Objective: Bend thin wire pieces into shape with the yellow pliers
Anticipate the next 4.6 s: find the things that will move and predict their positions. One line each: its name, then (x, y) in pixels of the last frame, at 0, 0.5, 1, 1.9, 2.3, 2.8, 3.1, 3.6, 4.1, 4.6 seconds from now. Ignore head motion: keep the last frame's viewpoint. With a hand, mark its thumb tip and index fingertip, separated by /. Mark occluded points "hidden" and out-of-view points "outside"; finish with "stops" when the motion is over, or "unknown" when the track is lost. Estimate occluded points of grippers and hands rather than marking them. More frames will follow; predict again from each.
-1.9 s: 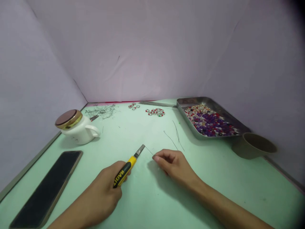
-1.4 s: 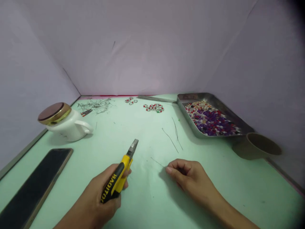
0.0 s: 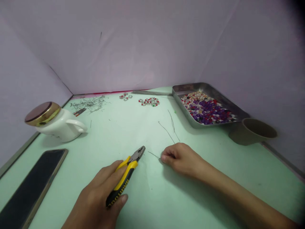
yellow and black pliers: (129, 167) (130, 167) (129, 167) (127, 167) (128, 167) (128, 168) (131, 168) (135, 165) (133, 165) (136, 166)
thin wire piece: (157, 156) (157, 155) (159, 148) (155, 158) (156, 158) (157, 155) stops
left hand: (119, 191)/(130, 166) (119, 192)/(130, 167) (117, 191)/(129, 167) (116, 191)/(127, 167) (117, 191)/(127, 168) (117, 193)/(127, 168) (120, 191)/(131, 168) (126, 188)/(134, 166) (125, 188)/(134, 165) (128, 187)/(136, 166)
right hand: (164, 158)/(169, 166) (164, 157)/(168, 166) (165, 154)/(170, 163) (165, 159)/(161, 162) (167, 159)/(163, 163) stops

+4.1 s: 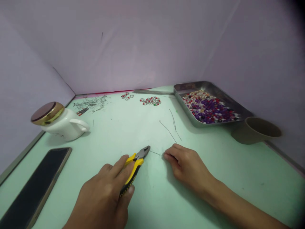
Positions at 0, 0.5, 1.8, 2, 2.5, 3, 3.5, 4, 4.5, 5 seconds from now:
yellow and black pliers: (134, 163) (137, 164) (128, 162) (127, 160) (128, 168) (130, 169) (130, 166) (129, 169) (128, 172) (131, 174)
thin wire piece: (159, 154) (159, 155) (151, 147) (151, 147) (149, 155) (152, 156) (152, 156) stops
left hand: (127, 185)/(136, 163) (130, 184)/(137, 164) (115, 194)/(133, 173) (111, 196)/(130, 174) (115, 199)/(117, 192) (111, 207)/(131, 187) (104, 193)/(123, 176) (115, 207)/(135, 170) (130, 193)/(135, 183) (131, 207)/(137, 183)
right hand: (168, 155)/(165, 160) (168, 155)/(165, 160) (157, 150)/(156, 157) (157, 151)/(155, 158) (151, 154)/(152, 159) (153, 155)/(154, 161) (152, 155)/(154, 160) (151, 153)/(154, 159) (152, 154)/(155, 160) (151, 157)/(152, 164)

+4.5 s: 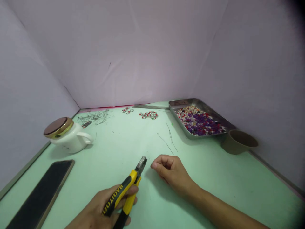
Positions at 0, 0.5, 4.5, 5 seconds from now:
yellow and black pliers: (131, 182) (133, 184) hidden (121, 166)
thin wire piece: (150, 165) (150, 166) (163, 142) (163, 142)
thin wire piece: (170, 133) (170, 133) (165, 134) (155, 156)
left hand: (133, 201)/(137, 194) (133, 216)/(139, 193) unknown
right hand: (152, 164)/(155, 170) (151, 168)/(152, 175) (176, 142)/(176, 148) (175, 166)/(177, 173)

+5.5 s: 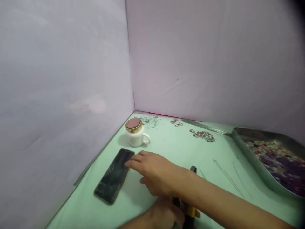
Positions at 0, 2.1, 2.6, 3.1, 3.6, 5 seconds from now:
yellow and black pliers: (188, 198) (186, 188) (180, 176) (184, 182) (184, 183) (188, 194)
thin wire piece: (203, 174) (203, 174) (203, 174) (218, 180) (227, 180) (229, 191)
left hand: (190, 197)/(195, 196) (189, 225)/(192, 207) (182, 209)/(184, 195) (184, 216)/(190, 198) (190, 202)/(188, 194) (172, 223)/(192, 213)

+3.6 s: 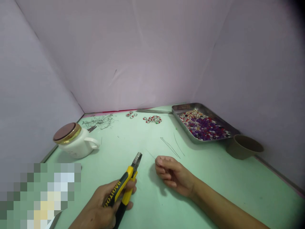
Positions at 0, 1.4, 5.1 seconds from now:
yellow and black pliers: (128, 177) (134, 185) hidden
thin wire piece: (153, 157) (154, 166) (156, 169)
left hand: (131, 194)/(134, 185) (116, 228)/(137, 203) unknown
right hand: (157, 162)/(163, 166) (155, 163)/(154, 167) (157, 171)/(159, 172)

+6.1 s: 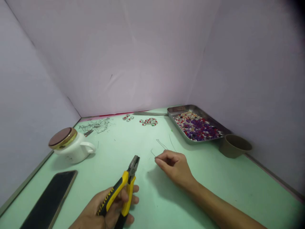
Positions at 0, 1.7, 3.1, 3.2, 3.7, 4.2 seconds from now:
yellow and black pliers: (125, 182) (132, 190) (129, 188) stops
thin wire piece: (153, 154) (149, 167) (147, 171) stops
left hand: (127, 194)/(127, 198) (136, 207)/(136, 212) (128, 208)/(126, 209) (128, 208)/(126, 209) (130, 215)/(127, 214) (127, 218)/(126, 216)
right hand: (156, 161)/(157, 165) (156, 171)/(157, 180) (152, 177)/(150, 183) stops

